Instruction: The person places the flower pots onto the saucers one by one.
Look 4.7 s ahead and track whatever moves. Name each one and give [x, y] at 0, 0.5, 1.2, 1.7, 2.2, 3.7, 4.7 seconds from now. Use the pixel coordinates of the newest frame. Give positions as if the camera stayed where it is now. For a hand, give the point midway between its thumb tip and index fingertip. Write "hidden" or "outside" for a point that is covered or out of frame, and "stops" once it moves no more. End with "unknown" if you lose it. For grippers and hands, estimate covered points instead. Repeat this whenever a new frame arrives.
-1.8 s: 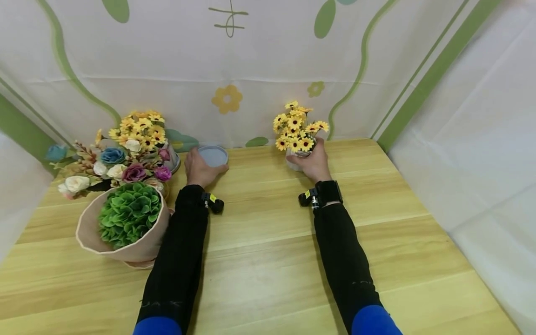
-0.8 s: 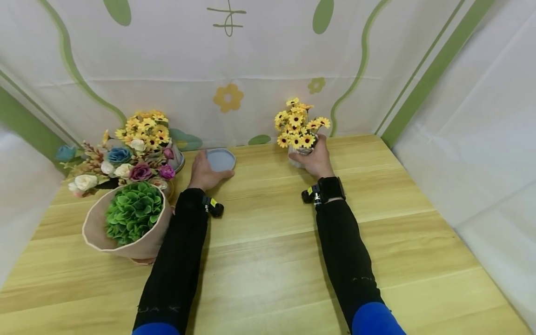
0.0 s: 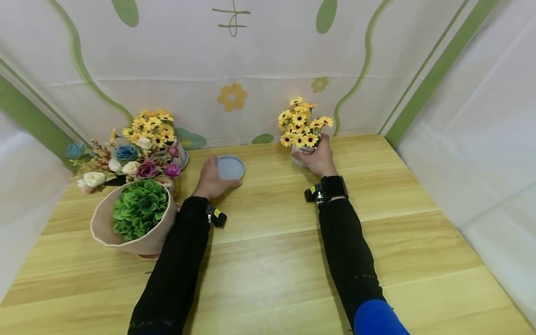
small blue-gray saucer: [229, 168] [234, 176] [238, 189] [242, 202] [242, 214] [241, 231] [241, 232]
small gray pot of yellow daisies: [303, 133] [303, 132] [303, 133] [303, 133] [302, 133] [299, 142] [296, 152]
left hand: [226, 168] [231, 174] [236, 189] [239, 202] [241, 214] [240, 232] [240, 232]
right hand: [306, 142] [306, 141] [306, 142] [306, 142] [306, 141] [303, 151] [298, 162]

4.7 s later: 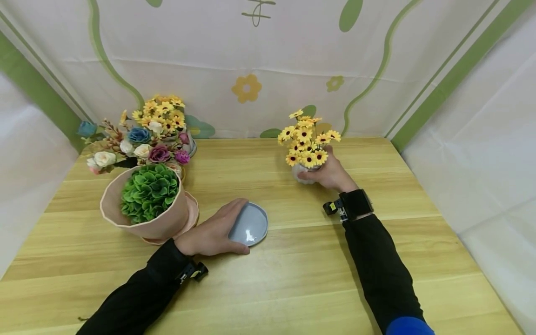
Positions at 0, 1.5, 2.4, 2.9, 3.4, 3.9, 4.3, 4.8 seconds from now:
small gray pot of yellow daisies: [307, 149] [304, 156] [297, 167] [296, 168] [295, 164] [271, 181] [255, 197] [246, 208]
right hand: [308, 159] [300, 169] [298, 180] [296, 180] [293, 176] [271, 193] [255, 210] [244, 221]

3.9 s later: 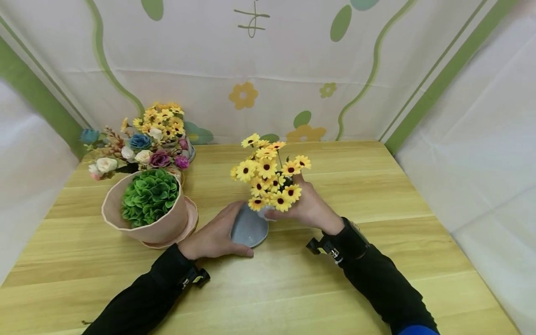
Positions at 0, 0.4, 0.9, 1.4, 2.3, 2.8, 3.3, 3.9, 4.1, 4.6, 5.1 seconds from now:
small gray pot of yellow daisies: [268, 183] [253, 199] [244, 210] [238, 214] [235, 213] [234, 215] [236, 217] [235, 216] [234, 211] [232, 196] [230, 177]
right hand: [268, 195] [253, 211] [242, 222] [240, 221] [237, 221] [233, 225] [238, 232] [239, 233] [238, 228] [235, 211] [237, 190]

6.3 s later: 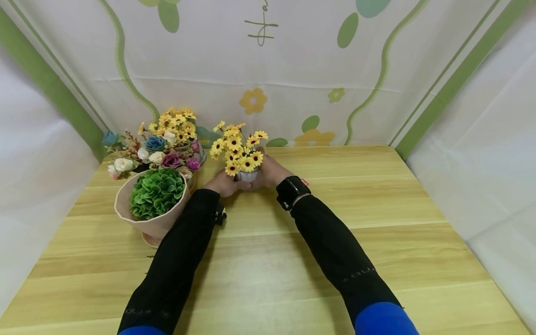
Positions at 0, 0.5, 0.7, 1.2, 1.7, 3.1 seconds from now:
small gray pot of yellow daisies: [240, 155] [240, 150] [240, 148] [240, 146] [241, 145] hidden
left hand: [249, 175] [247, 169] [247, 166] [247, 163] [246, 162] unknown
right hand: [247, 169] [249, 164] [249, 161] stops

